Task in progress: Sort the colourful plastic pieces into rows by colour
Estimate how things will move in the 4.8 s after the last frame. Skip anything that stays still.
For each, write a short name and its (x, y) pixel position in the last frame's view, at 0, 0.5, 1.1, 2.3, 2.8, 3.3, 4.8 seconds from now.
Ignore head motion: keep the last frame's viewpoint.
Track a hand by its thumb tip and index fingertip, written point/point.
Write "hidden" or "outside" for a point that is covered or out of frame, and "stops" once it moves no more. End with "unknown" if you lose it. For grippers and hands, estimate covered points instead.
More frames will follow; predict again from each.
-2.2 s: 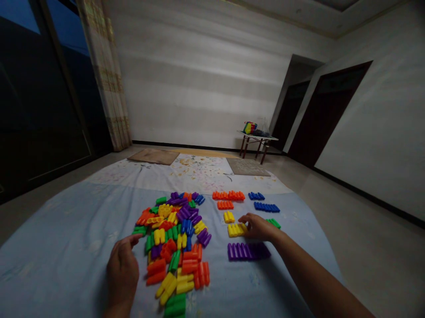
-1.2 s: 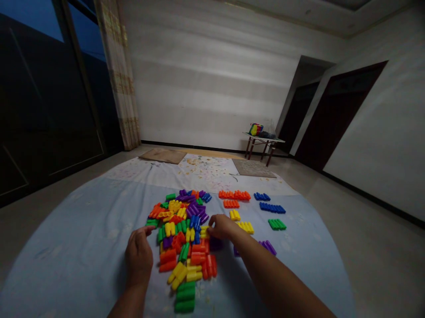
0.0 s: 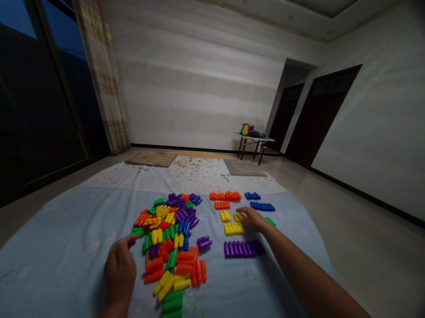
yellow plastic piece: (238, 217) (248, 226) hidden (248, 229) stops
orange plastic piece: (185, 265) (185, 265) (185, 265) (220, 291) (223, 282) (224, 201) hidden
right hand: (244, 221)/(237, 211) (255, 229)/(244, 220) (239, 229)/(230, 217) (224, 282)/(217, 277) (222, 301)/(218, 273) (230, 207)/(221, 195) (194, 237)/(187, 232)

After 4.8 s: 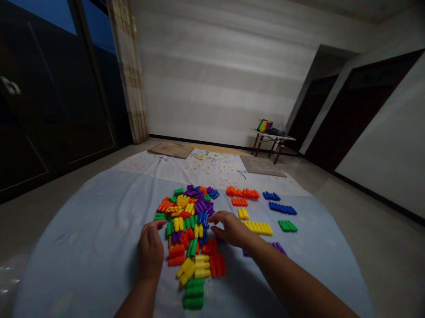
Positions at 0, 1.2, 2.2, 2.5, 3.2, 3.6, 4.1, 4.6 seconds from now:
blue plastic piece: hidden (204, 219) (204, 219) (205, 219) (226, 208) (256, 205) (258, 211) (258, 212)
short yellow plastic piece: (199, 231) (197, 246) (212, 236) (215, 239) stops
left hand: (154, 228)/(163, 225) (156, 229)/(165, 227) (190, 233)/(189, 231) (184, 230)/(187, 228) (166, 226)/(173, 224) (164, 226)/(171, 224) (162, 225)/(168, 224) (160, 225)/(167, 223)
right hand: (214, 229)/(206, 223) (200, 256)/(199, 237) (218, 242)/(205, 230) (219, 225)/(206, 216) (230, 213)/(229, 202) (258, 208)/(258, 204) (260, 211)/(260, 208) (261, 216)/(255, 207)

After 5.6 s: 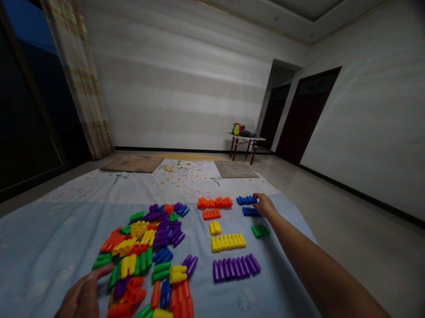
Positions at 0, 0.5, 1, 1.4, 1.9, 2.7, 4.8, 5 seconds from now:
green plastic piece: hidden (147, 261) (147, 261) (147, 261) (146, 265) (161, 270) (273, 228) (270, 230)
right hand: (256, 205)/(252, 196) (260, 203)/(254, 196) (259, 199)/(254, 191) (190, 255)/(180, 249) (155, 270)/(144, 262) (159, 286)/(157, 264) (278, 233)/(268, 221) (268, 226)/(260, 217)

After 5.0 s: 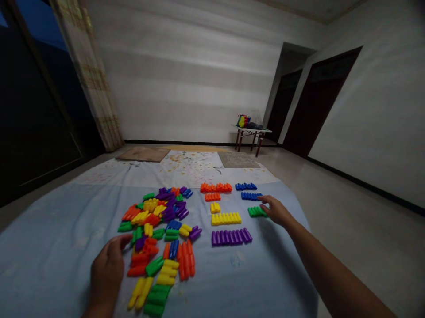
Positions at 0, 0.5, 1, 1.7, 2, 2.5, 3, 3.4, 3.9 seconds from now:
orange plastic piece: (187, 266) (186, 268) (186, 281) (188, 282) (186, 286) (209, 195) (213, 189) hidden hidden
right hand: (260, 207)/(255, 200) (188, 279)/(178, 258) (187, 292)/(179, 271) (195, 294)/(186, 278) (191, 295)/(177, 285) (213, 202)/(209, 191) (217, 190)/(213, 184) (201, 200)/(197, 193) (178, 265)/(170, 257)

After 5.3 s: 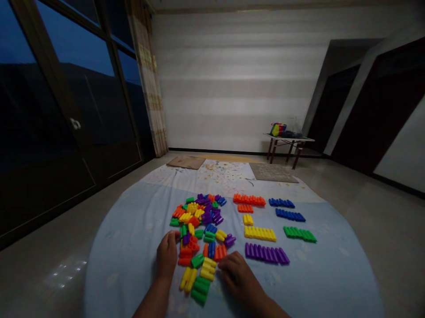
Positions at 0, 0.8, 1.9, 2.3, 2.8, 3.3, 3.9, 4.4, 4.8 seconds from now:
yellow plastic piece: (209, 269) (218, 275) (239, 245) (258, 225) (256, 224) (256, 231) (253, 219) (276, 232) (274, 231)
right hand: (225, 272)/(218, 270) (219, 287)/(212, 277) (245, 254)/(237, 237) (259, 228)/(252, 220) (255, 226)/(256, 221) (251, 232)/(254, 229) (252, 217)/(250, 219) (274, 226)/(272, 222) (272, 229)/(269, 228)

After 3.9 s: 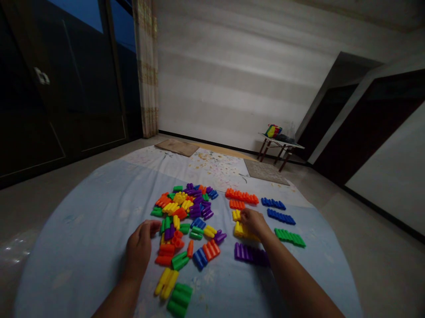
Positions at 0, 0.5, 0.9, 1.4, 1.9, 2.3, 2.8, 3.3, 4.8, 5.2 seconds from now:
yellow plastic piece: (243, 217) (265, 234) (263, 233) (242, 231) (239, 228) (239, 228) (239, 228) (239, 228) (239, 228) hidden
orange plastic piece: (211, 250) (211, 250) (211, 250) (211, 250) (209, 255) (223, 237) (251, 208) (249, 207) stops
short yellow plastic piece: (210, 232) (210, 232) (210, 232) (210, 232) (210, 232) (210, 232) (210, 232) (210, 232) (206, 234) (228, 214)
right hand: (243, 216)/(241, 217) (266, 228)/(263, 224) (264, 231)/(260, 229) (238, 234)/(235, 227) (214, 261)/(203, 252) (229, 244)/(219, 226) (254, 212)/(249, 204) (253, 213)/(249, 207) (210, 240)/(202, 230) (231, 220)/(230, 215)

